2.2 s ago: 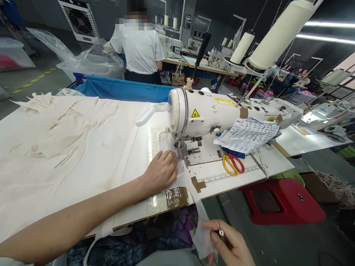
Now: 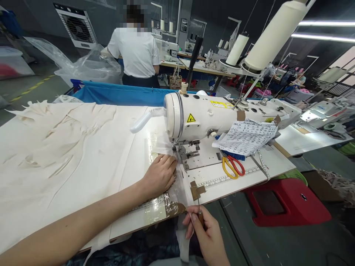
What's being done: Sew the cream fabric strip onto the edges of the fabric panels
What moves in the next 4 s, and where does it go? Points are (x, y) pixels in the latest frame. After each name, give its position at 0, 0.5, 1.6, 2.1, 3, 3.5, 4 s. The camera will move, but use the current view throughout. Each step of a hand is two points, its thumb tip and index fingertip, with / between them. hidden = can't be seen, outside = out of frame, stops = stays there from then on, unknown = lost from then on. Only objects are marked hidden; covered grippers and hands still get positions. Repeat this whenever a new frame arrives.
wooden-handled awl: (200, 214) (199, 216) (187, 207) (182, 168) (179, 166) (180, 165) (182, 167)
sheer cream fabric panel: (179, 185) (180, 177) (174, 178) (174, 179) (173, 177) stops
left hand: (173, 171)/(177, 163) (172, 171)/(178, 162) (171, 154)/(171, 157) (172, 155)/(172, 157) (172, 155)/(172, 155) (172, 153)/(169, 156) (169, 156)/(174, 159)
right hand: (192, 210)/(185, 212) (192, 213)/(184, 212) (183, 209)/(178, 198) (184, 173)/(182, 166) (182, 171)/(179, 164) (183, 171)/(179, 165) (184, 174)/(183, 165)

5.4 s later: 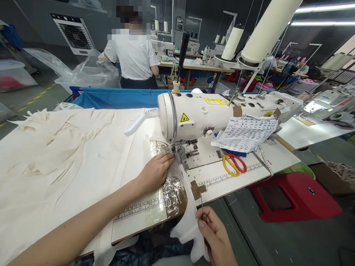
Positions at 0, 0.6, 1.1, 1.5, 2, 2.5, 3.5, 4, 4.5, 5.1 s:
wooden-handled awl: (204, 214) (199, 210) (192, 198) (188, 187) (183, 179) (168, 185) (181, 165) stops
sheer cream fabric panel: (187, 198) (184, 198) (178, 197) (174, 195) (172, 190) (163, 197) (170, 170) stops
left hand: (167, 165)/(177, 158) (168, 160)/(174, 157) (167, 159)/(176, 158) (166, 159)/(175, 156) (167, 160)/(174, 158) (172, 158)/(173, 159) (171, 150)/(170, 155) (172, 150)/(170, 155) (171, 151)/(170, 155) (171, 153)/(170, 154)
right hand: (200, 218)/(196, 219) (194, 209)/(188, 205) (188, 197)/(182, 194) (186, 188)/(180, 184) (182, 180)/(177, 176) (167, 190)/(158, 180) (183, 170)/(179, 163) stops

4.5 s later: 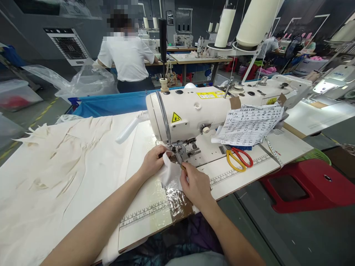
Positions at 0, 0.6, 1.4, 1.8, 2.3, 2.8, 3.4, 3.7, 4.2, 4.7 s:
wooden-handled awl: (183, 167) (182, 167) (182, 167) (205, 215) (203, 211) (196, 198) (188, 186) (185, 183) (186, 184) (197, 191)
sheer cream fabric panel: (170, 172) (171, 172) (172, 174) (181, 198) (183, 196) (184, 194) (181, 186) (178, 181) (172, 179) (177, 178)
left hand: (170, 152)/(171, 156) (171, 154)/(170, 155) (168, 157)/(172, 160) (171, 165)/(177, 160) (171, 170)/(178, 160) (175, 172)/(179, 160) (176, 176)/(181, 164) (174, 171)/(178, 161) (163, 161)/(170, 155) (175, 173)/(178, 161)
right hand: (184, 171)/(180, 165) (183, 170)/(179, 163) (184, 173)/(182, 163) (204, 215)/(198, 212) (204, 213)/(194, 203) (200, 203)/(190, 194) (193, 193)/(184, 185) (189, 188)/(181, 180) (185, 186)/(180, 185) (196, 192)/(190, 189)

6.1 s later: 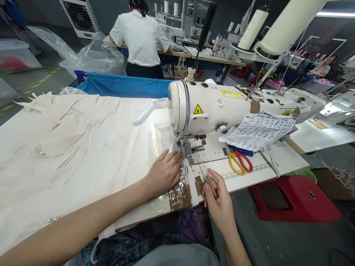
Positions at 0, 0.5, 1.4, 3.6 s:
wooden-handled awl: (198, 182) (191, 181) (178, 164) hidden
sheer cream fabric panel: (169, 143) (166, 138) (164, 134) (163, 125)
sheer cream fabric panel: (125, 159) (125, 159) (125, 159) (165, 193)
left hand: (179, 169)/(183, 158) (177, 162)/(180, 153) (172, 155)/(178, 149) (152, 186)/(153, 165)

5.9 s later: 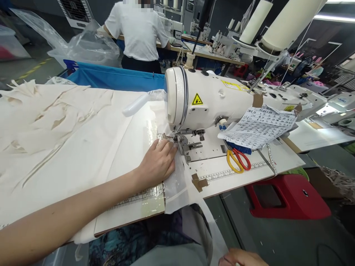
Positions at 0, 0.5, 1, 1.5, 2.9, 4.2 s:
wooden-handled awl: hidden hidden (221, 227) (208, 209) (197, 206) (198, 195)
sheer cream fabric panel: (177, 188) (187, 181) (188, 178) (186, 179) (178, 180) (176, 198)
left hand: (174, 158)/(177, 148) (175, 163)/(178, 153) (175, 162)/(178, 153) (176, 163)/(179, 154) (174, 157)/(178, 149) (172, 146)/(173, 150)

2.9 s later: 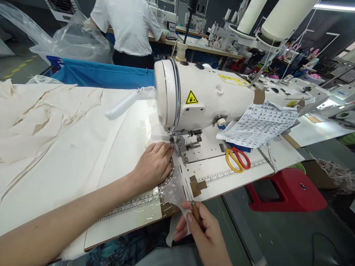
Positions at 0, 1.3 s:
sheer cream fabric panel: (175, 185) (173, 206)
left hand: (170, 159)/(174, 150) (168, 148)/(169, 151)
right hand: (187, 208)/(180, 207) (183, 215)/(169, 211)

